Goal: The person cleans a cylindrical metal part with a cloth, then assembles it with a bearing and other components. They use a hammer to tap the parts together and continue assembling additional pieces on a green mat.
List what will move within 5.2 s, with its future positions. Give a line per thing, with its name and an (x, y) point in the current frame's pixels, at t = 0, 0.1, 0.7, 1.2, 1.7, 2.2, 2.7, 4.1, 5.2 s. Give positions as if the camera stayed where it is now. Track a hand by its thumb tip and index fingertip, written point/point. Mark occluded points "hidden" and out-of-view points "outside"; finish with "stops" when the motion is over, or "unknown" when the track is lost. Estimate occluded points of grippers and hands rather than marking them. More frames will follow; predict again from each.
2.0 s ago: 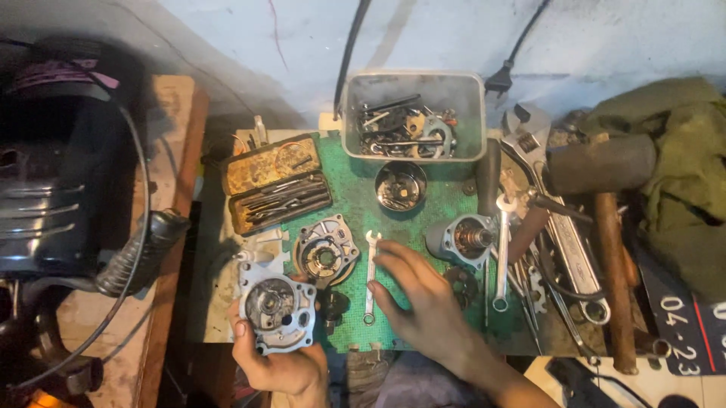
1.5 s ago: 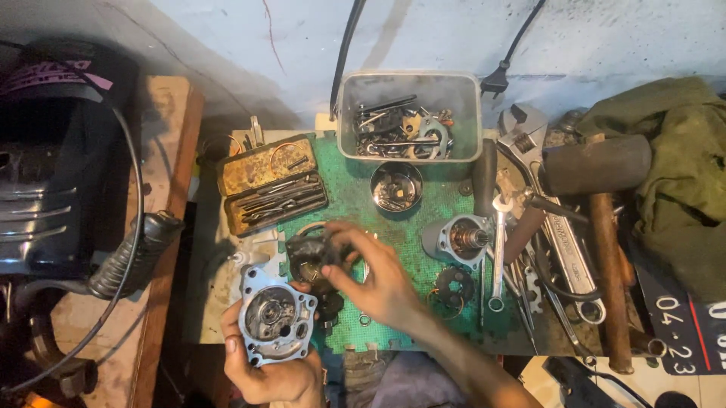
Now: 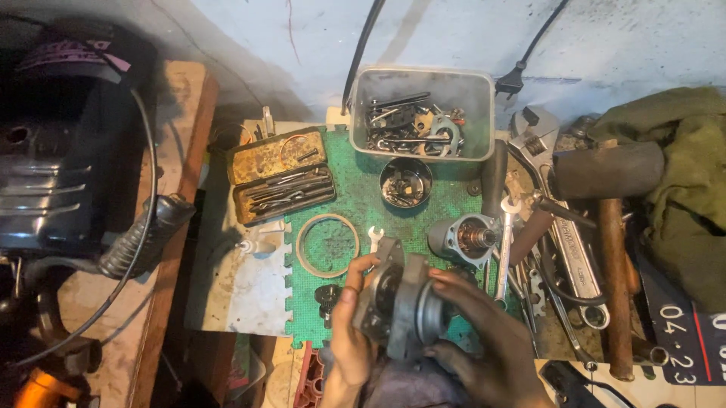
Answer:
gray aluminium gear housing: (380, 295) (382, 297) (399, 310) (396, 325) (378, 303) (397, 322) (384, 320) (356, 264) (356, 260)
aluminium end cover with round boss: (420, 309) (428, 309) (430, 312) (428, 328) (407, 309) (433, 324) (424, 315) (409, 275) (384, 269)
rubber mallet with wooden handle: (608, 181) (608, 181) (608, 181) (608, 181) (608, 181) (608, 181) (608, 181) (602, 181) (545, 279)
left hand: (352, 292)/(376, 259) (349, 286)/(379, 261) (398, 334)/(396, 279) (391, 345)/(386, 291) (391, 342)/(377, 281) (431, 359)/(409, 277) (432, 324)/(393, 275) (353, 277)/(388, 221) (313, 246)/(368, 203)
right hand: (424, 352)/(438, 283) (429, 349)/(446, 285) (435, 347)/(451, 300) (437, 353)/(447, 312) (427, 346)/(439, 282) (438, 302)/(411, 279) (449, 299)/(429, 272) (606, 259)/(638, 248) (477, 344)/(468, 313)

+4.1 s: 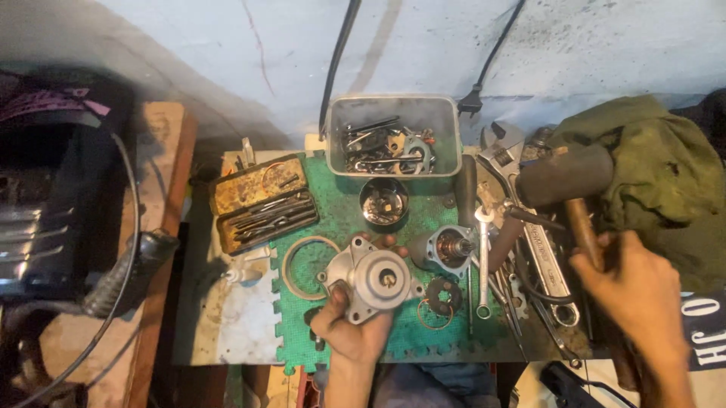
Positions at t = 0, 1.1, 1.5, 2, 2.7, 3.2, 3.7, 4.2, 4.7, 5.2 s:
gray aluminium gear housing: (338, 275) (336, 271) (316, 265) (344, 247) (309, 265) (316, 259) (318, 252) (331, 241) (330, 266) (337, 260)
aluminium end cover with round boss: (380, 279) (371, 265) (353, 260) (380, 246) (347, 260) (348, 253) (361, 249) (368, 233) (378, 244) (388, 256)
rubber mallet with wooden handle: (566, 184) (521, 278) (556, 261) (488, 272) (483, 258) (434, 257) (624, 253) (599, 247) (427, 247) (547, 217)
left hand: (335, 287)/(367, 232) (294, 259)/(345, 216) (301, 261)/(337, 210) (329, 264)/(364, 209) (293, 252)/(327, 204) (311, 251)/(335, 202) (361, 279)/(337, 201) (380, 273)/(352, 192) (383, 294)/(353, 217) (388, 304)/(362, 218)
right hand: (579, 257)/(607, 245) (465, 348)/(455, 319) (491, 351)/(487, 335) (478, 341)/(479, 319) (478, 317)/(469, 314) (429, 319)/(429, 317) (559, 329)/(517, 305) (502, 326)/(458, 324) (441, 325)/(433, 313) (516, 307)/(510, 294)

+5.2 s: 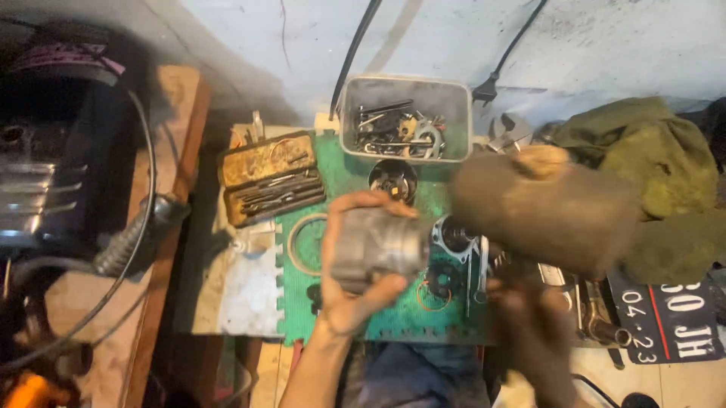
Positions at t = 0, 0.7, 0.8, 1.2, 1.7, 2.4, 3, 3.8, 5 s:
gray aluminium gear housing: (348, 247) (334, 291) (339, 300) (377, 290) (405, 294) (417, 299) (388, 284) (413, 293) (409, 316)
aluminium end cover with round boss: (397, 245) (375, 300) (382, 316) (422, 310) (443, 287) hidden hidden (380, 292) hidden
rubber mallet with wooden handle: (542, 218) (572, 183) stops
left hand: (397, 289)/(373, 209) (343, 313)/(362, 251) (348, 328)/(372, 259) (382, 337)/(342, 228) (420, 340)/(394, 251) (411, 333)/(401, 242) (399, 319)/(369, 248) (433, 324)/(406, 253) (408, 323)/(403, 245)
right hand: (511, 302)/(505, 291) (545, 282)/(568, 260) (455, 360)/(475, 301) (400, 351)/(434, 277) (421, 317)/(438, 253) (430, 282)/(399, 299) (417, 333)/(428, 300) (429, 343)/(443, 284) (417, 356)/(411, 277)

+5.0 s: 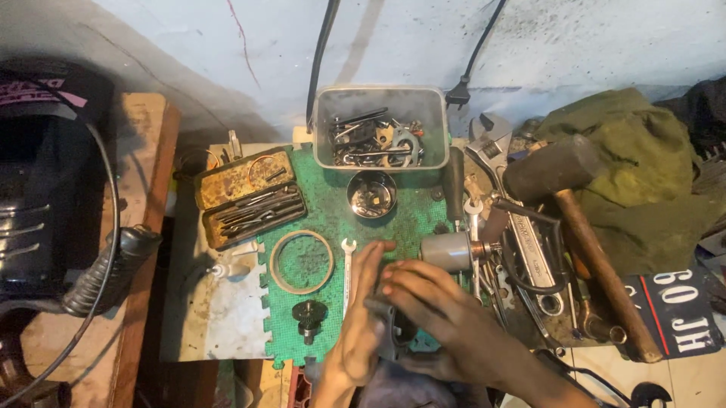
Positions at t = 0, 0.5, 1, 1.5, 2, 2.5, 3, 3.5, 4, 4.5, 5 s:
gray aluminium gear housing: (388, 321) (361, 312) (365, 290) (389, 267) (391, 288) (390, 285) (381, 287) (384, 290) (393, 295) (385, 297) (387, 299)
gray cylindrical motor body with armature: (449, 252) (441, 256) (445, 215) (459, 228) (474, 267) (461, 283) (444, 291) (446, 292) (453, 289) (443, 301) (447, 308)
left hand: (385, 330)/(379, 247) (350, 330)/(375, 262) (361, 299)/(373, 248) (404, 290)/(400, 228) (395, 312)/(388, 236) (421, 318)/(391, 241) (405, 326)/(389, 243) (423, 327)/(386, 247) (433, 323)/(388, 246) (428, 329)/(386, 252) (424, 333)/(397, 261)
right hand: (399, 360)/(387, 281) (433, 297)/(413, 227) (445, 210)/(425, 195) (493, 234)/(465, 197) (493, 294)/(511, 242) (468, 312)/(509, 264) (443, 316)/(495, 270) (445, 317)/(495, 268) (458, 314)/(500, 262) (449, 322)/(493, 273) (448, 338)/(493, 281)

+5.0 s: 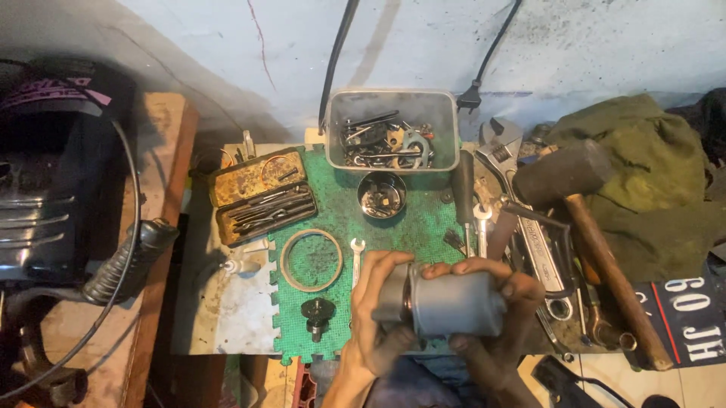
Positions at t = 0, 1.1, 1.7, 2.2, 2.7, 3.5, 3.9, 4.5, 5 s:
gray aluminium gear housing: (394, 297) (359, 299) (368, 290) (391, 319) (393, 322) (405, 336) (329, 327) (307, 340) (386, 333)
gray cylindrical motor body with armature: (456, 304) (410, 299) (418, 301) (444, 330) (436, 342) (451, 334) (656, 281) (472, 237) (431, 220)
dark round brush holder plate: hidden hidden hidden hidden hidden hidden (327, 322) (303, 337) (382, 330)
left hand: (431, 331)/(404, 259) (352, 289)/(397, 248) (373, 312)/(399, 259) (405, 337)/(415, 275) (400, 342)/(418, 272) (400, 307)/(429, 269) (300, 312)/(349, 279) (250, 326)/(314, 303) (345, 321)/(402, 288)
right hand: (454, 336)/(501, 281) (402, 333)/(417, 258) (429, 333)/(437, 270) (452, 305)/(444, 294) (440, 312)/(432, 306) (458, 291)/(448, 284) (562, 270)/(545, 263) (512, 227)/(467, 217) (412, 245)/(449, 190)

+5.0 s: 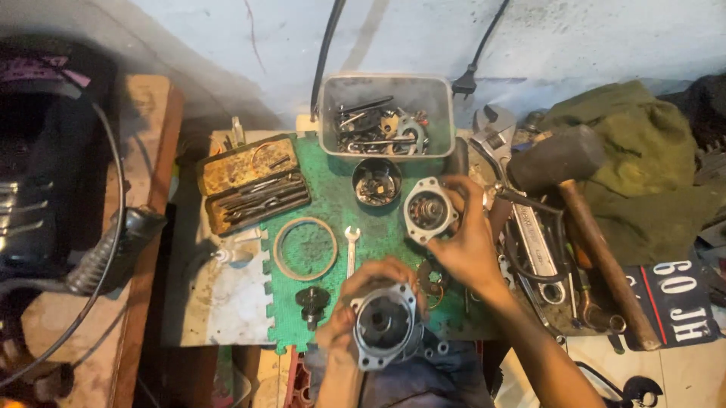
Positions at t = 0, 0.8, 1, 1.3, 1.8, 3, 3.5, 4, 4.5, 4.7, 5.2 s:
gray aluminium gear housing: (387, 325) (359, 322) (349, 332) (358, 321) (354, 310) (389, 271) (435, 249) (424, 254) (358, 254) (380, 282) (380, 285)
dark round brush holder plate: (383, 322) (356, 319) (345, 329) (355, 318) (351, 306) hidden (384, 268) (372, 272) (433, 284) (422, 266) (417, 243)
left hand: (345, 314)/(403, 279) (318, 317)/(362, 277) (308, 321)/(352, 282) (309, 308)/(352, 281) (307, 294)/(358, 270) (411, 301)/(366, 249) (392, 271)/(381, 255) (387, 288)/(363, 250) (329, 265)/(342, 215) (384, 292)/(369, 244) (386, 311)/(378, 246)
right hand: (411, 236)/(447, 181) (425, 246)/(463, 187) (420, 232)/(428, 199) (359, 196)/(362, 184) (374, 188)/(371, 168) (415, 299)/(406, 251) (444, 282)/(449, 230) (416, 287)/(444, 229) (460, 271)/(423, 251) (447, 273)/(422, 239) (439, 260)/(430, 217)

